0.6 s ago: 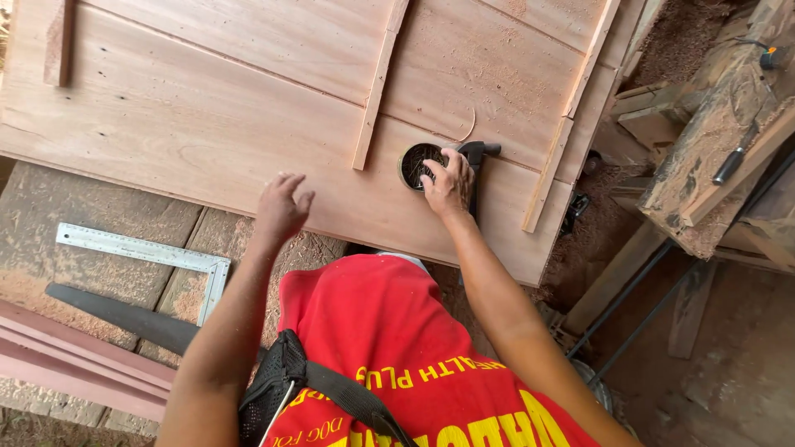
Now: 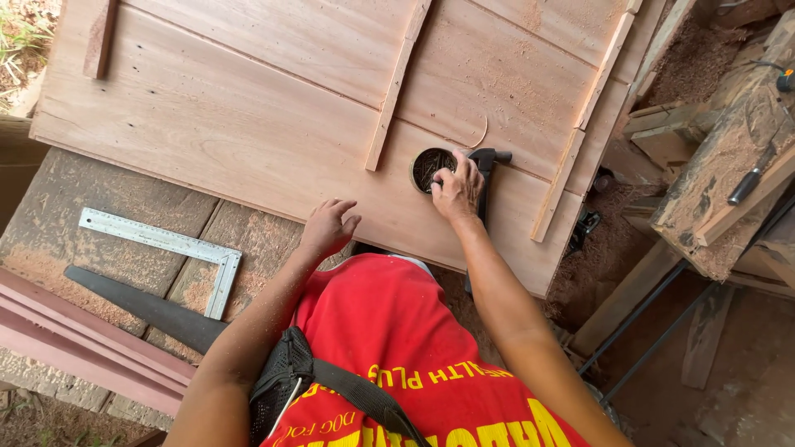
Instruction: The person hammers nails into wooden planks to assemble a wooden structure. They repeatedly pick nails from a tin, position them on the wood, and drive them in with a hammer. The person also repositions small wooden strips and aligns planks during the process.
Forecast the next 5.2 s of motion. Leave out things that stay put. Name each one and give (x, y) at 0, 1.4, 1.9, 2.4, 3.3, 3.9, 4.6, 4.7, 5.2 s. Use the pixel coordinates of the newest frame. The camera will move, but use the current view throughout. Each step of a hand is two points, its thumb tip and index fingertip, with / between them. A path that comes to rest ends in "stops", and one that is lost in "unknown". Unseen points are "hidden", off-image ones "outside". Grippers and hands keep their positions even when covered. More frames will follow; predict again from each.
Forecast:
black-handled claw hammer: (482, 205) (485, 204) (476, 159) (464, 104) (130, 53) (97, 62) (102, 62) (95, 60) (171, 95)
left hand: (357, 217)/(353, 201) (196, 153)/(197, 148) (76, 74)/(73, 71) (81, 66)/(86, 63) (77, 46)/(82, 46) (83, 45)/(86, 44) (89, 44)/(90, 42) (89, 44)/(89, 43) (72, 49)/(67, 34)
right hand: (434, 185)/(437, 178) (465, 250)/(498, 230) unknown

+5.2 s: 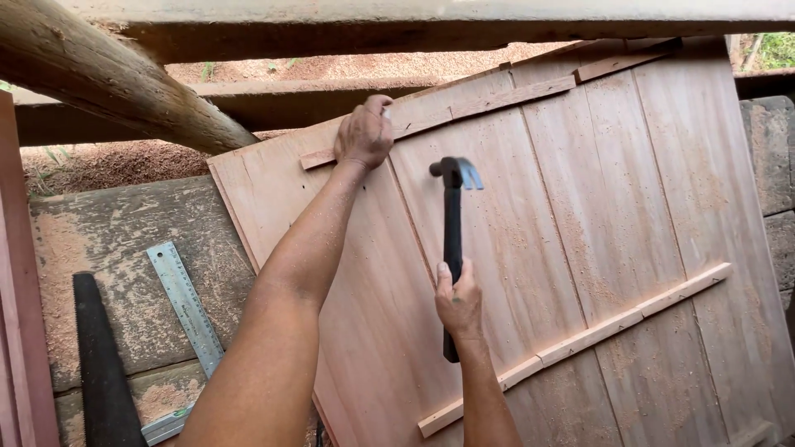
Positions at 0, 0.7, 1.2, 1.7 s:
black-handled claw hammer: (452, 248) (447, 248) (449, 243) (459, 190)
left hand: (386, 119)/(391, 107) (331, 94)/(329, 80) (376, 94)/(375, 120) (375, 93)/(378, 124)
right hand: (442, 263)/(449, 261) (438, 270)/(450, 265) (443, 265)/(455, 255) (447, 216)/(455, 218)

